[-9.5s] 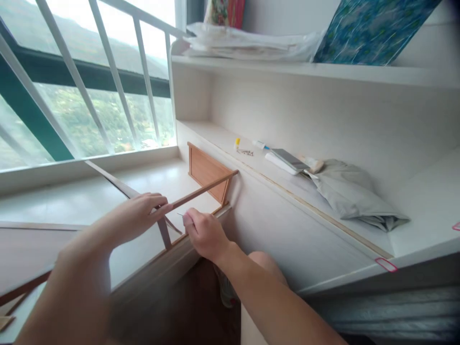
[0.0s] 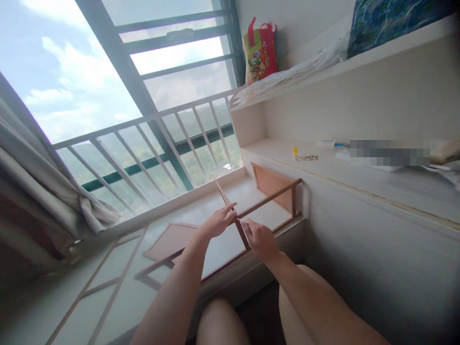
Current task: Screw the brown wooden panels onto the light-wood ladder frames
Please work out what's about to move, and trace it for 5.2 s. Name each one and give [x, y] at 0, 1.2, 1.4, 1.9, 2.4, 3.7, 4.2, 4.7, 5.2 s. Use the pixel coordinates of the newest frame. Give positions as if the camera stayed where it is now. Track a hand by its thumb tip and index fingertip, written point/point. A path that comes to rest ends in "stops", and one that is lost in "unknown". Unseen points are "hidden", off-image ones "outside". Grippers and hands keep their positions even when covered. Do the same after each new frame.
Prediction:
left hand: [236, 212]/[238, 205] [237, 213]/[238, 204] [237, 213]/[237, 204] [238, 213]/[238, 204] [238, 213]/[238, 204] [238, 213]/[239, 206] [238, 213]/[237, 217] stops
right hand: [244, 223]/[245, 231] [243, 222]/[247, 236] [243, 223]/[246, 240] [244, 223]/[246, 233] [244, 224]/[247, 234] [243, 222]/[249, 234] [245, 223]/[250, 239] [245, 220]/[246, 237] [243, 224]/[244, 235]

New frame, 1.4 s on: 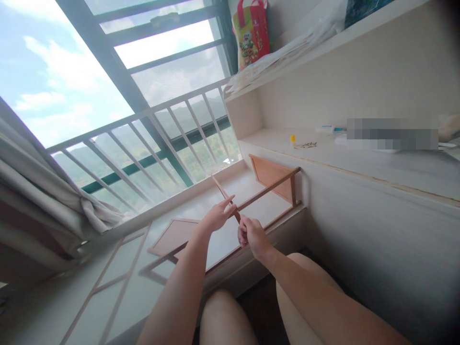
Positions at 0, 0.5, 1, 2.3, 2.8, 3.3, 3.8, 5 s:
left hand: [235, 205]/[236, 196] [236, 205]/[236, 196] [236, 205]/[236, 196] [236, 205]/[237, 199] [236, 205]/[236, 209] stops

